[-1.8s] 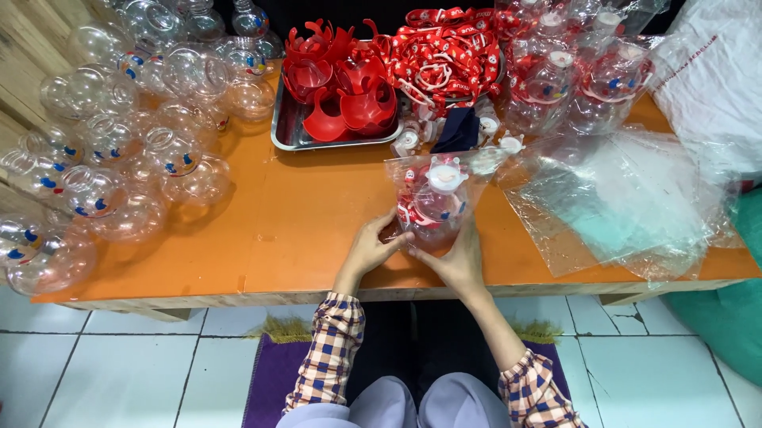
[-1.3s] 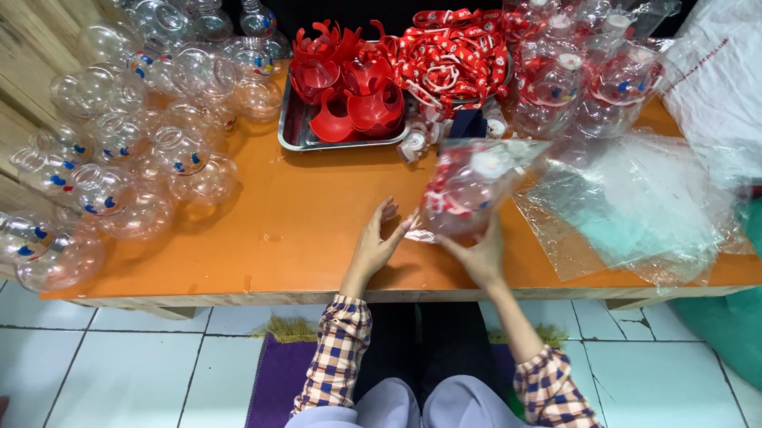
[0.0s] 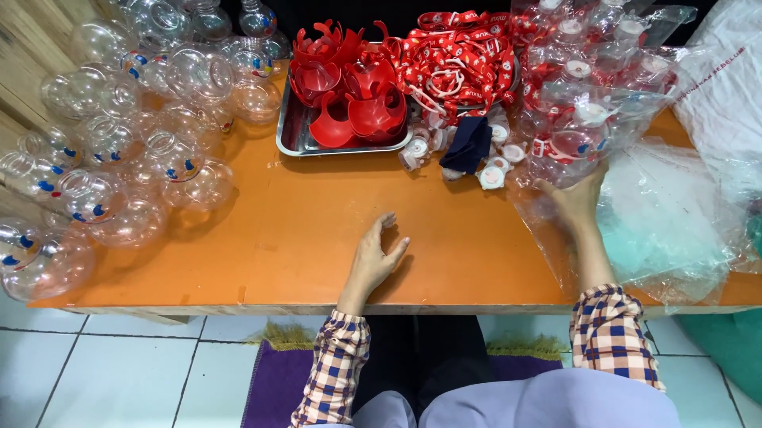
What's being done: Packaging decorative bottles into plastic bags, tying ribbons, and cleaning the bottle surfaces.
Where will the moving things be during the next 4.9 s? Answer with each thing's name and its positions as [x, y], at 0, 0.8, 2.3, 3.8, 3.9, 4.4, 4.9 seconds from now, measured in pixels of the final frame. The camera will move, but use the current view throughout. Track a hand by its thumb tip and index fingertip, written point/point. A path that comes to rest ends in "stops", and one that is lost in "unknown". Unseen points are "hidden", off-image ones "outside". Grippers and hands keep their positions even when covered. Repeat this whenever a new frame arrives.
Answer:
bagged clear bottle with red strap and white cap: [571, 149] [572, 153] [563, 135] stops
clear snowman-shaped bottle: [189, 172] [189, 172] [189, 172] [245, 155] [259, 156] [373, 180] [394, 167]
left hand: [408, 243]/[391, 216] [409, 243]/[394, 218] [331, 211]/[309, 192] [276, 141]/[223, 137] [293, 146]/[246, 141] [398, 179]/[356, 163] [376, 182]/[359, 144]
right hand: [532, 183]/[604, 150] [530, 186]/[610, 156] [437, 220]/[445, 210] [428, 193]/[426, 191] [428, 191]/[426, 188] [371, 228]/[396, 165] [380, 212]/[415, 155]

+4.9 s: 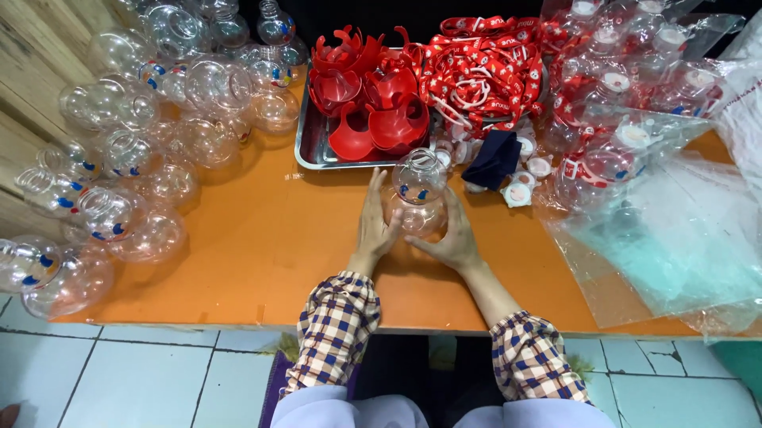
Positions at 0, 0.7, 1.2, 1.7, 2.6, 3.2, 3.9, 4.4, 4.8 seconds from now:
clear snowman-shaped bottle: [419, 196] [408, 189] [404, 185] [398, 180] [399, 181] [393, 180] stops
navy blue cloth: [492, 159] [492, 159] [494, 159] [483, 167] [478, 173] [472, 195] [444, 230] stops
left hand: [401, 211]/[384, 172] [402, 207]/[382, 179] [399, 199]/[379, 175] [392, 192]/[375, 174] [393, 193]/[374, 174] [387, 197]/[365, 170] [429, 230]/[426, 226] [437, 227]/[431, 232] [430, 232]/[416, 237]
right hand: [403, 241]/[440, 184] [468, 183]/[492, 165] [482, 185]/[489, 150] [467, 179]/[474, 176] [475, 185]/[472, 176] [466, 195]/[470, 170] [440, 234]/[432, 210] [445, 225]/[436, 209] [438, 225]/[435, 212]

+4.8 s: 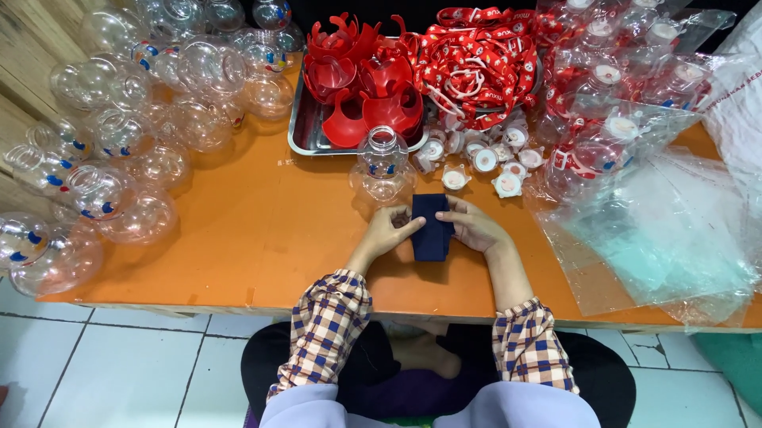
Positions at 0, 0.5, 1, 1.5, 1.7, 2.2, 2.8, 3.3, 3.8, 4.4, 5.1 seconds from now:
navy blue cloth: [430, 227] [441, 210] [427, 220] [439, 226] [438, 225] [435, 222] [438, 217] [435, 211] [432, 212] [435, 221] [435, 223]
left hand: [423, 222]/[409, 227] [437, 258]/[420, 203] [397, 206]/[406, 196] [425, 218]/[426, 211] [428, 222]/[428, 212] [415, 209]/[423, 203] [421, 217]/[425, 207] [415, 209]/[421, 204] [419, 214]/[422, 205] [412, 216]/[420, 208] [409, 229]/[422, 222]
right hand: [431, 215]/[428, 201] [454, 202]/[451, 195] [467, 184]/[443, 174] [436, 209]/[436, 200] [436, 203]/[435, 200] [430, 211]/[429, 200] [433, 204]/[435, 193] [442, 214]/[437, 190] [439, 209]/[439, 193] [451, 198]/[455, 196] [450, 193]/[446, 185]

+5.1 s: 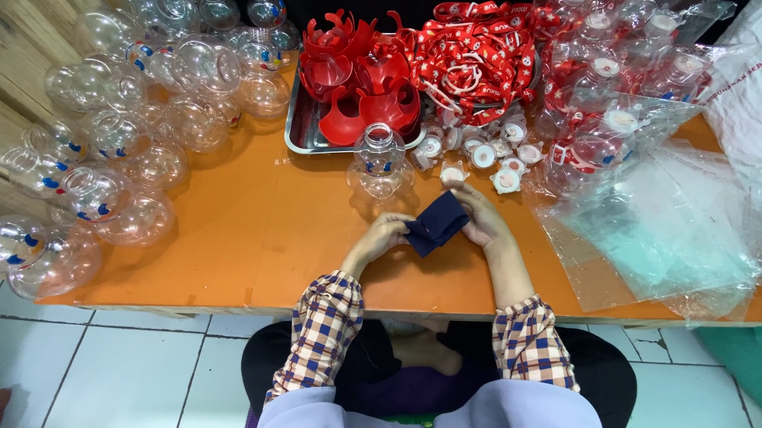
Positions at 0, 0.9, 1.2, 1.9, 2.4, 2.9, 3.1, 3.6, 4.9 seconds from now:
navy blue cloth: [436, 224] [436, 206] [425, 210] [432, 221] [429, 220] [427, 218] [430, 220] [433, 227] [435, 213]
left hand: [410, 229]/[423, 222] [424, 232]/[408, 211] [429, 233]/[426, 217] [421, 211]/[425, 208] [423, 221]/[419, 221] [423, 221]/[419, 216] [423, 223]/[420, 212] [418, 222]/[425, 210] [425, 226]/[426, 214]
right hand: [451, 192]/[448, 185] [446, 203]/[439, 183] [450, 192]/[436, 194] [436, 211]/[427, 202] [426, 223]/[421, 205] [430, 225]/[422, 203] [430, 224]/[423, 202] [435, 215]/[427, 214] [430, 215]/[428, 195]

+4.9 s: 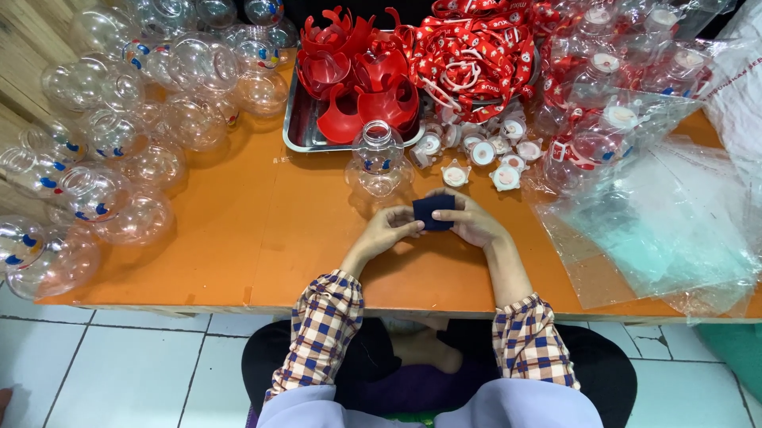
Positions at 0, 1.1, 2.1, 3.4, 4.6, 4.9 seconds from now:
clear snowman-shaped bottle: [379, 163] [396, 184] [399, 186] [385, 178] stops
navy blue cloth: [433, 213] [425, 197] [416, 205] [410, 204] [418, 203] [410, 205]
left hand: [424, 226]/[425, 214] [415, 227]/[367, 179] [415, 233]/[383, 190] [396, 206]/[368, 188] [381, 194]/[377, 191] [382, 201]/[383, 181]
right hand: [429, 216]/[426, 195] [427, 206]/[422, 185] [413, 226]/[403, 204] [404, 226]/[399, 208] [401, 245]/[407, 200] [397, 238]/[394, 207]

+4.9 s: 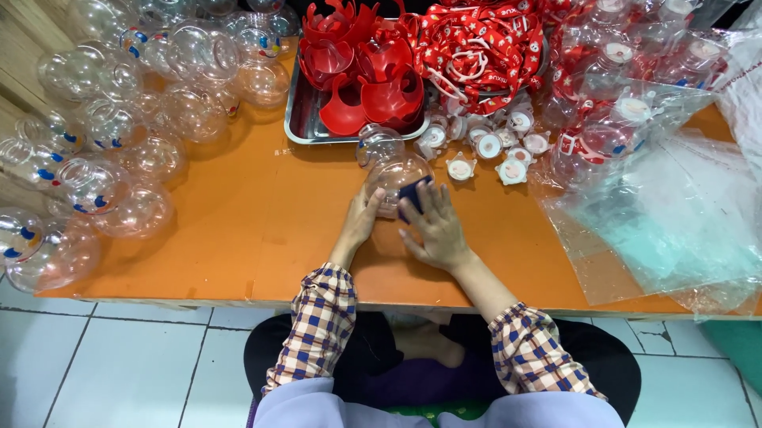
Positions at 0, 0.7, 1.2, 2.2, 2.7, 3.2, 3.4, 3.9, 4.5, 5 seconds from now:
clear snowman-shaped bottle: [392, 172] [396, 173] [406, 181] [408, 184] [413, 181] [409, 181] [412, 181] [403, 173] [402, 174] [411, 179]
navy blue cloth: [413, 199] [427, 192] [444, 186] [429, 202] [440, 191] [432, 190] [449, 184] [443, 180] [440, 182] [421, 202]
left hand: [385, 193]/[386, 173] [410, 211]/[383, 166] [414, 227]/[385, 172] [416, 235]/[391, 178] [410, 217]/[390, 169] [413, 219]/[390, 182] [408, 217]/[388, 179] [402, 198]/[386, 181] [405, 198]/[385, 176] [411, 219]/[390, 171]
right hand: [400, 231]/[397, 200] [408, 230]/[409, 191] [434, 214]/[442, 168] [417, 230]/[411, 198] [438, 209]/[437, 175] [430, 211]/[425, 178] [447, 206]/[448, 169] [431, 203]/[444, 164] [428, 207]/[437, 167] [407, 231]/[401, 199]

